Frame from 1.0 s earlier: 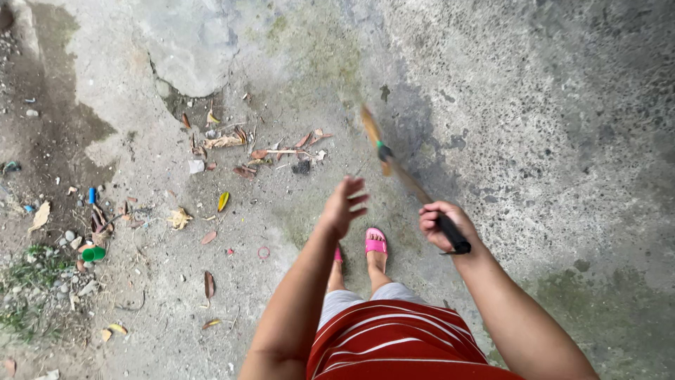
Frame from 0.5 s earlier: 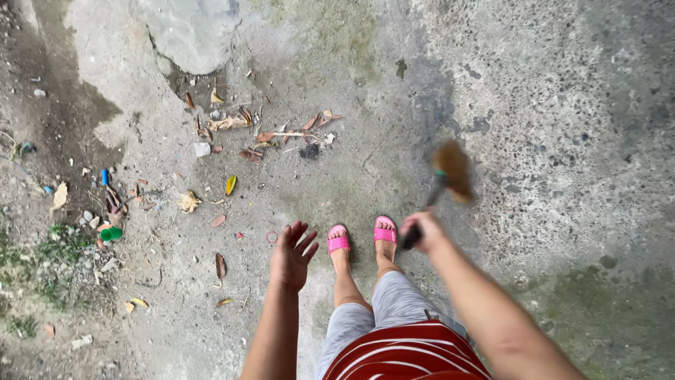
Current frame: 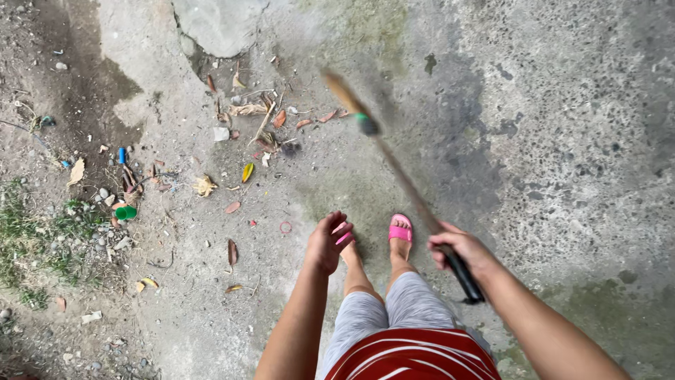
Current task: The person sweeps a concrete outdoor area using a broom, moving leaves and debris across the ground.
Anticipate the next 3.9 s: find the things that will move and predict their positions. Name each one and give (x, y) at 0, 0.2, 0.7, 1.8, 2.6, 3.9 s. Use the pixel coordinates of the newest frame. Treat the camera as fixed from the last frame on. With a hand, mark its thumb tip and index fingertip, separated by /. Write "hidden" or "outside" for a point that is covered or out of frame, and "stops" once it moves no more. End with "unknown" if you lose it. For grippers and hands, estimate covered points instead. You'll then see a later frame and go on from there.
broom with wooden handle and black grip: (399, 174) (431, 186) (288, 204) (414, 172) (335, 121) (434, 40)
yellow leaf: (247, 172) (247, 172) (226, 172) stops
dark clump of debris: (289, 149) (289, 149) (198, 147) (188, 150) stops
left hand: (332, 215)/(340, 213) (324, 217)/(333, 216) (279, 227)/(289, 225) (306, 201)/(314, 197) (324, 169)/(327, 167) (303, 123)/(311, 124)
right hand: (431, 238)/(425, 219) (432, 232)/(434, 229) (331, 260)/(328, 243) (416, 237)/(432, 219) (383, 175)/(377, 153) (444, 88)/(448, 78)

